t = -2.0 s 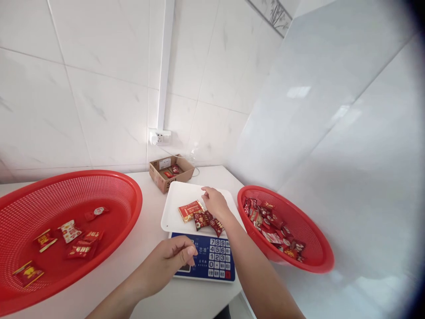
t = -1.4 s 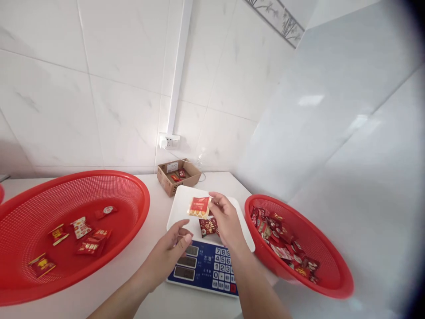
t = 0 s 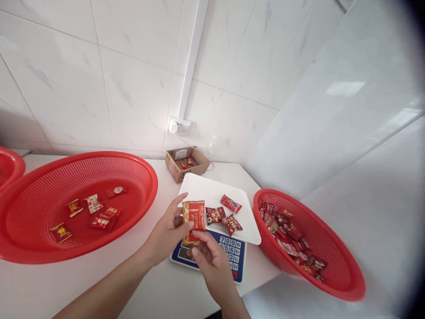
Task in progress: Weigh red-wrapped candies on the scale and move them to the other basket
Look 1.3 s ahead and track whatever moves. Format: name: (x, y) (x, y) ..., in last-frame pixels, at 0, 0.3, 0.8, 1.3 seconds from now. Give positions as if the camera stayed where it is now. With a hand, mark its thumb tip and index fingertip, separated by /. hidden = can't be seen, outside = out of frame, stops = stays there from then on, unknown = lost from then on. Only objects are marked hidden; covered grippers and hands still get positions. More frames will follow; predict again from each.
red and gold snack packet: (194, 220) (190, 213) (191, 209) (206, 200)
dark red patterned candy: (232, 224) (232, 224) (230, 224) (227, 214)
left hand: (194, 220)/(186, 195) (192, 222)/(190, 199) (196, 232)/(197, 219) (211, 227)/(214, 210)
right hand: (193, 247)/(189, 233) (191, 244)/(193, 216) (228, 230)/(224, 216) (229, 207)/(225, 197)

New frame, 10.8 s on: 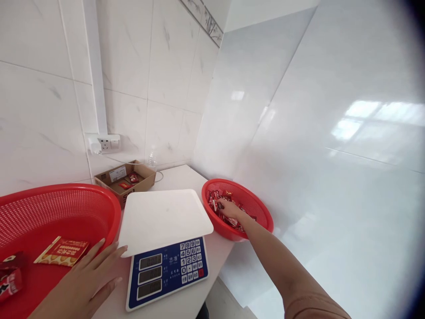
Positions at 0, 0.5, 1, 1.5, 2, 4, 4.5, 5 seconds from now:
red and white candy: hidden (214, 187) (176, 219) (176, 214) (173, 217) hidden hidden hidden
flat maroon candy: hidden hidden (176, 202) (174, 201) (173, 206) (187, 224) stops
handful of red candies: hidden hidden hidden hidden hidden hidden (243, 212) (224, 220)

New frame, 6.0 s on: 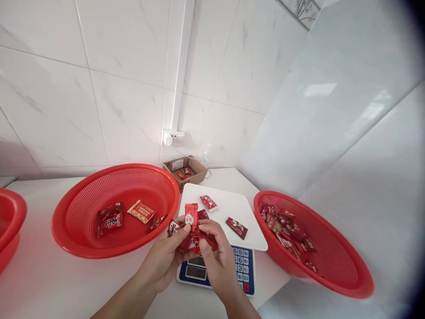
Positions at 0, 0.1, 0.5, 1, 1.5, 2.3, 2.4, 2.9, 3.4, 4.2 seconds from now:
flat maroon candy: (236, 228) (236, 228) (236, 228) (236, 228) (236, 228) (236, 228) (236, 228) (236, 228) (227, 218) (227, 217)
handful of red candies: (191, 237) (191, 238) (180, 225) (164, 216) (178, 225) (199, 249) (195, 236) (177, 219) (172, 217) (172, 218)
small maroon candy: (203, 215) (204, 215) (219, 215) (215, 219) stops
red candy with white circle: (191, 215) (191, 215) (178, 207) (161, 197) (182, 207) (236, 234) (240, 222) (233, 205) stops
maroon candy with white label: (174, 229) (175, 228) (164, 219) (146, 213) (163, 217) (186, 239) (180, 230) (162, 215) (158, 212) (155, 212)
left hand: (193, 222)/(193, 218) (192, 222)/(192, 216) (177, 214)/(180, 210) (161, 205)/(164, 199) (177, 211)/(179, 209) (206, 243)/(205, 236) (199, 234)/(196, 221) (180, 213)/(175, 206) (176, 210)/(173, 211) (171, 204)/(171, 207)
right hand: (202, 239)/(198, 230) (206, 238)/(202, 223) (220, 219)/(218, 208) outside/(193, 304) (226, 274)/(218, 270) (234, 224)/(231, 218) (241, 217)/(239, 210) (242, 221)/(239, 210) (227, 215)/(225, 206) (225, 214)/(222, 209)

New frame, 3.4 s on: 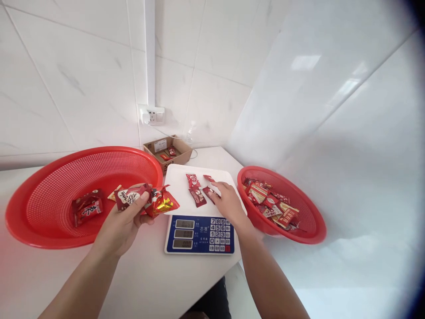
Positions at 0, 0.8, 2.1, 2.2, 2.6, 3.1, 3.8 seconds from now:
handful of red candies: (147, 199) (147, 200) (182, 224) (182, 224) (185, 231) (184, 251) (160, 235)
maroon candy with white label: (131, 196) (126, 196) (165, 216) (166, 216) (167, 215) (180, 233) (214, 191)
left hand: (151, 192)/(150, 193) (145, 186)/(148, 189) (176, 209)/(180, 207) (179, 212)/(182, 210) (177, 213)/(181, 210) (196, 243)/(195, 240) (156, 217)/(159, 216)
right hand: (210, 191)/(208, 183) (208, 191)/(205, 186) (193, 222)/(190, 209) (193, 220)/(189, 217) (196, 220)/(196, 228) (182, 232)/(180, 225) (215, 193)/(214, 187)

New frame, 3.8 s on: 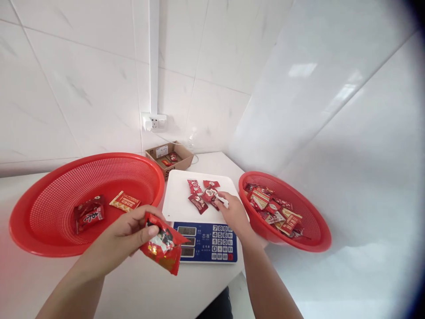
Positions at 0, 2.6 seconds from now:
right hand: (217, 199)/(216, 193) (235, 195)/(232, 185)

